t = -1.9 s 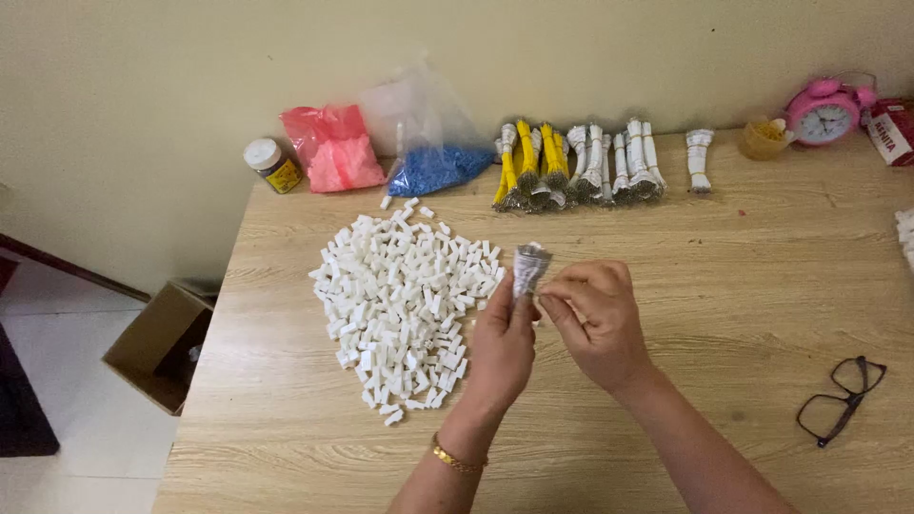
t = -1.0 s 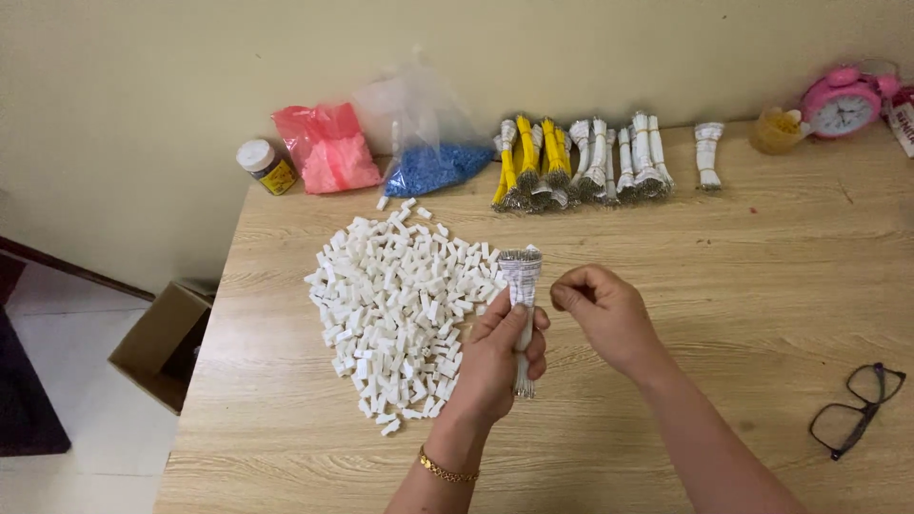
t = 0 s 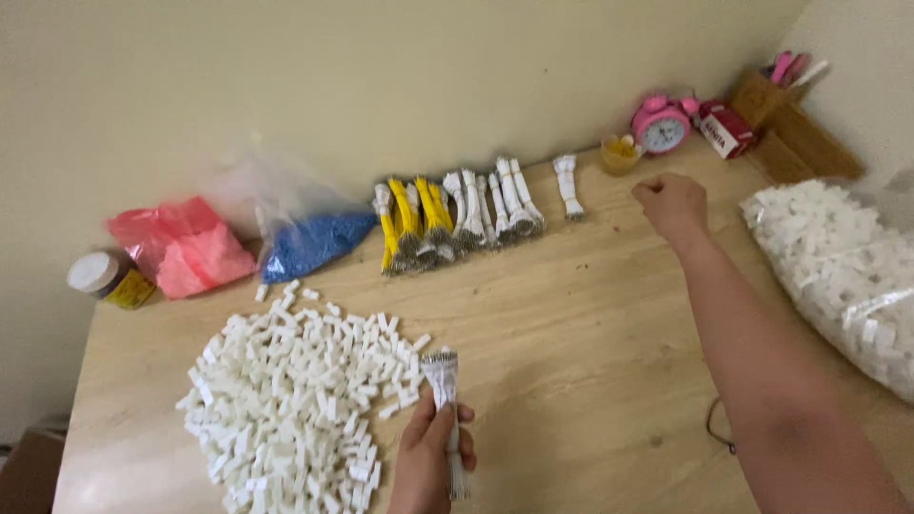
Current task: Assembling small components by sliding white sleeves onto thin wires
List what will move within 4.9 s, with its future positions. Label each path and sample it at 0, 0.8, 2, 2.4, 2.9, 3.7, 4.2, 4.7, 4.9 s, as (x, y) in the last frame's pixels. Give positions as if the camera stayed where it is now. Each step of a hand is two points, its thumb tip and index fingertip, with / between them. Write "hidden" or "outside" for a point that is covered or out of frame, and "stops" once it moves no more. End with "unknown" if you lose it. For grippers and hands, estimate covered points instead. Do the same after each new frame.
bundle of white wires: (447, 421) (465, 370) (456, 411) (461, 391) (491, 392) (442, 400) (440, 424) (442, 451) (446, 450)
printed paper wrapper: (441, 381) (451, 334) (412, 414) (420, 399) (319, 479) hidden hidden hidden hidden
yellow rubber band: hidden hidden hidden hidden (506, 417) (471, 406) (444, 397) (440, 418) (445, 417)
left hand: (449, 405)/(454, 395) (469, 353)/(489, 344) (435, 391)/(450, 400) (440, 409)/(429, 372) (318, 481)/(332, 456) outside (449, 432)/(460, 396) (453, 446)/(462, 449) (458, 445)/(468, 447)
right hand: (639, 189)/(643, 198) (591, 236)/(581, 215) (484, 415)/(493, 404) (482, 410)/(490, 387) (507, 399)/(481, 413) (468, 422)/(454, 398) (465, 396)/(471, 391) (453, 419)/(453, 416) (463, 421)/(467, 415)

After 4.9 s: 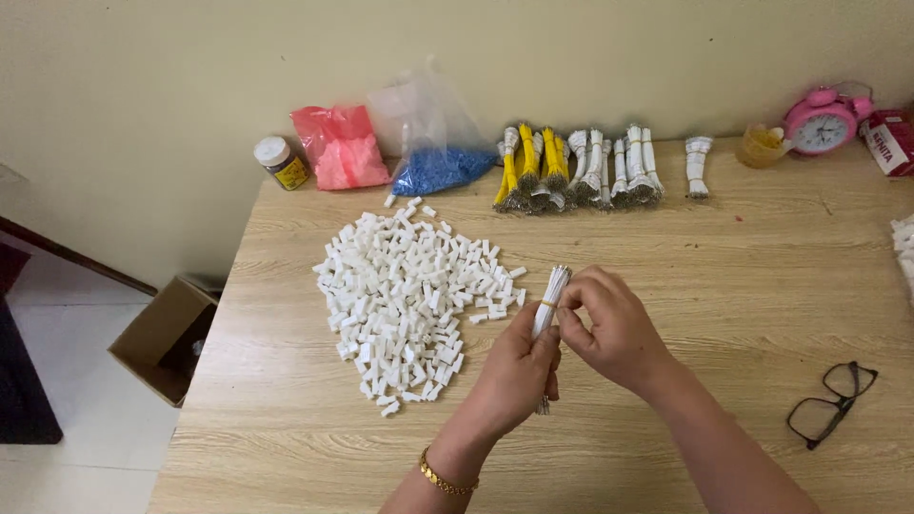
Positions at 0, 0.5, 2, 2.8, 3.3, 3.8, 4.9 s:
bundle of white wires: (544, 328) (540, 325) (528, 316) (511, 310) (539, 319) (509, 315) hidden
yellow rubber band: (548, 304) (542, 298) hidden (513, 288) (551, 313) (510, 300) hidden
left hand: (556, 326)/(564, 331) (552, 324)/(560, 322) (517, 327)/(522, 303) (513, 308)/(510, 277) (533, 342)/(552, 315) (511, 312)/(515, 282) unknown
right hand: (562, 312)/(565, 311) (553, 305)/(556, 302) (573, 277)/(565, 281) (533, 301)/(529, 289) (575, 263)/(561, 281) (528, 313)/(524, 299) (788, 120)/(788, 123)

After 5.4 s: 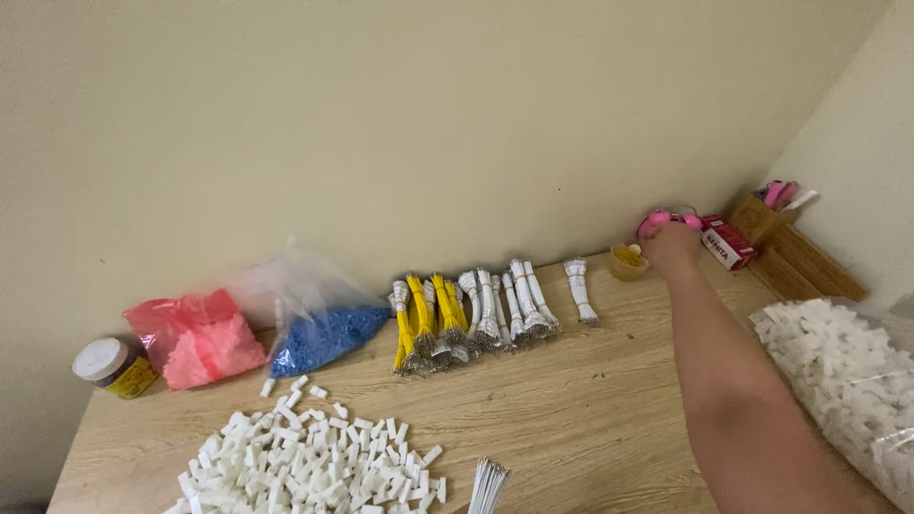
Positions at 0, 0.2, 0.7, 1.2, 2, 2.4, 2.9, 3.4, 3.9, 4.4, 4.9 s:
bundle of white wires: hidden hidden outside outside (575, 449) (567, 452) (563, 456) (568, 466) outside stops
small bunch of thin wires: hidden hidden hidden hidden hidden hidden hidden (569, 410) (574, 455) outside outside
right hand: (647, 240)/(650, 242) (639, 250)/(644, 251) (476, 494)/(454, 444) outside (578, 449)/(579, 432) (566, 455)/(568, 418) (563, 432)/(554, 419) (575, 416)/(571, 407) (567, 472)/(561, 459) outside outside

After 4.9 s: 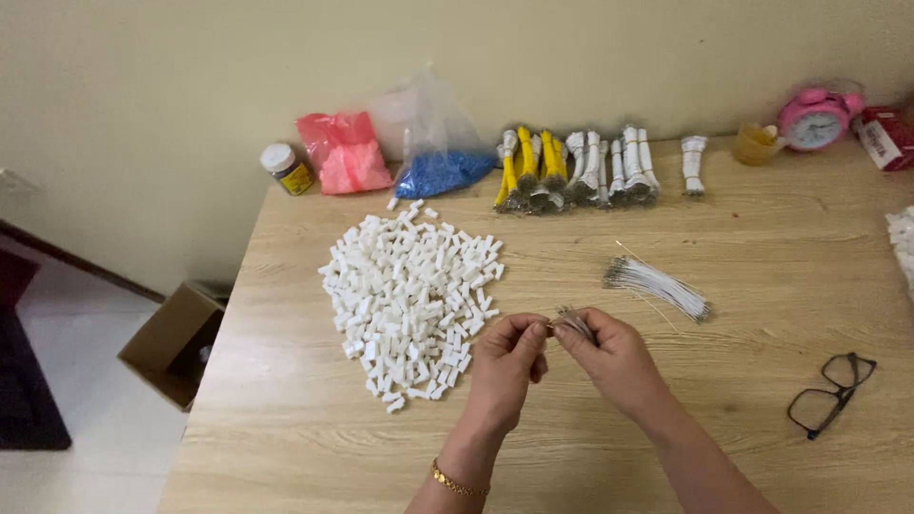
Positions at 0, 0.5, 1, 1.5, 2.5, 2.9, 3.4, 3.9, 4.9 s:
small bunch of thin wires: (576, 323) (580, 332) (583, 327) (573, 328) (570, 327) (564, 335) (566, 334) (562, 335) (543, 335)
left hand: (541, 325)/(544, 329) (515, 322)/(521, 303) (517, 323)/(522, 306) (505, 324)/(517, 320) (518, 328)/(527, 325) (523, 331)/(529, 333) (510, 321)/(521, 325) (506, 320)/(517, 323) (510, 324)/(514, 327)
right hand: (559, 332)/(559, 336) (561, 334)/(556, 333) (560, 329)/(560, 331) (555, 330)/(549, 325) (549, 331)/(545, 325) (545, 338)/(541, 329) (549, 335)/(544, 326) (550, 338)/(545, 333) (533, 340)/(539, 344)

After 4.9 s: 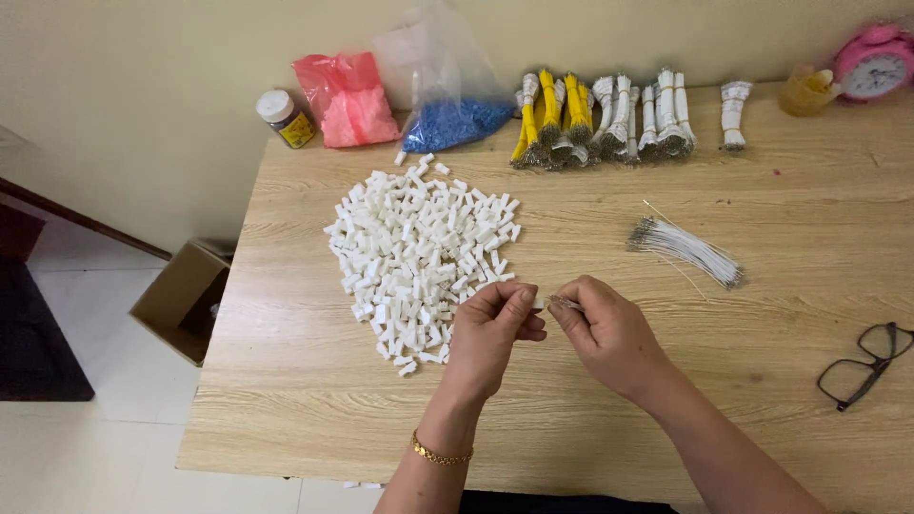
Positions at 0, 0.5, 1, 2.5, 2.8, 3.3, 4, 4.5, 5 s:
small bunch of thin wires: (566, 303) (558, 297) (556, 300) (565, 270) (570, 273) (573, 303) (581, 282) (581, 278) (583, 273)
white plastic sleeve: (536, 303) (526, 300) (526, 301) (529, 340) stops
left hand: (529, 291)/(533, 294) (515, 289)/(523, 292) (515, 294)/(522, 296) (481, 252)/(484, 237) (494, 257)/(504, 244) (539, 301)/(540, 298) (538, 298)/(538, 279) (541, 295)/(540, 270) (536, 285)/(539, 269)
right hand: (554, 309)/(560, 312) (546, 302)/(544, 307) (542, 305)/(544, 310) (562, 274)/(559, 280) (558, 281)/(557, 278) (557, 308)/(559, 312) (562, 288)/(556, 281) (559, 284)/(556, 277) (561, 277)/(560, 272)

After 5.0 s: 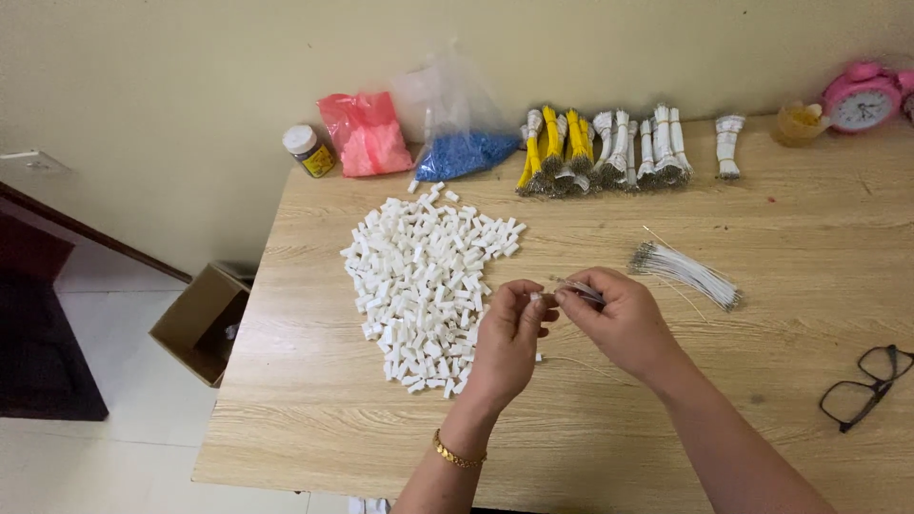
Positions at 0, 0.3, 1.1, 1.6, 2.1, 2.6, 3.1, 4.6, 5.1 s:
small bunch of thin wires: (581, 291) (583, 296) (574, 296) (574, 295) (570, 306) (566, 315) (562, 301) (589, 302) (574, 309)
white plastic sleeve: (536, 297) (530, 291) (538, 290) (537, 291) (542, 304) (547, 332) stops
left hand: (538, 302)/(541, 288) (521, 290)/(523, 281) (528, 295)/(533, 279) (528, 294)/(532, 280) (535, 311)/(536, 297) (513, 311)/(507, 290) (540, 306)/(539, 287) (533, 301)/(535, 299) (528, 298)/(536, 301)
right hand: (561, 295)/(560, 290) (562, 303)/(565, 299) (568, 300)/(568, 295) (569, 299)/(567, 295) (562, 307)/(565, 306) (571, 321)/(567, 319) (562, 306)/(558, 309) (570, 314)/(569, 302) (561, 318)/(561, 309)

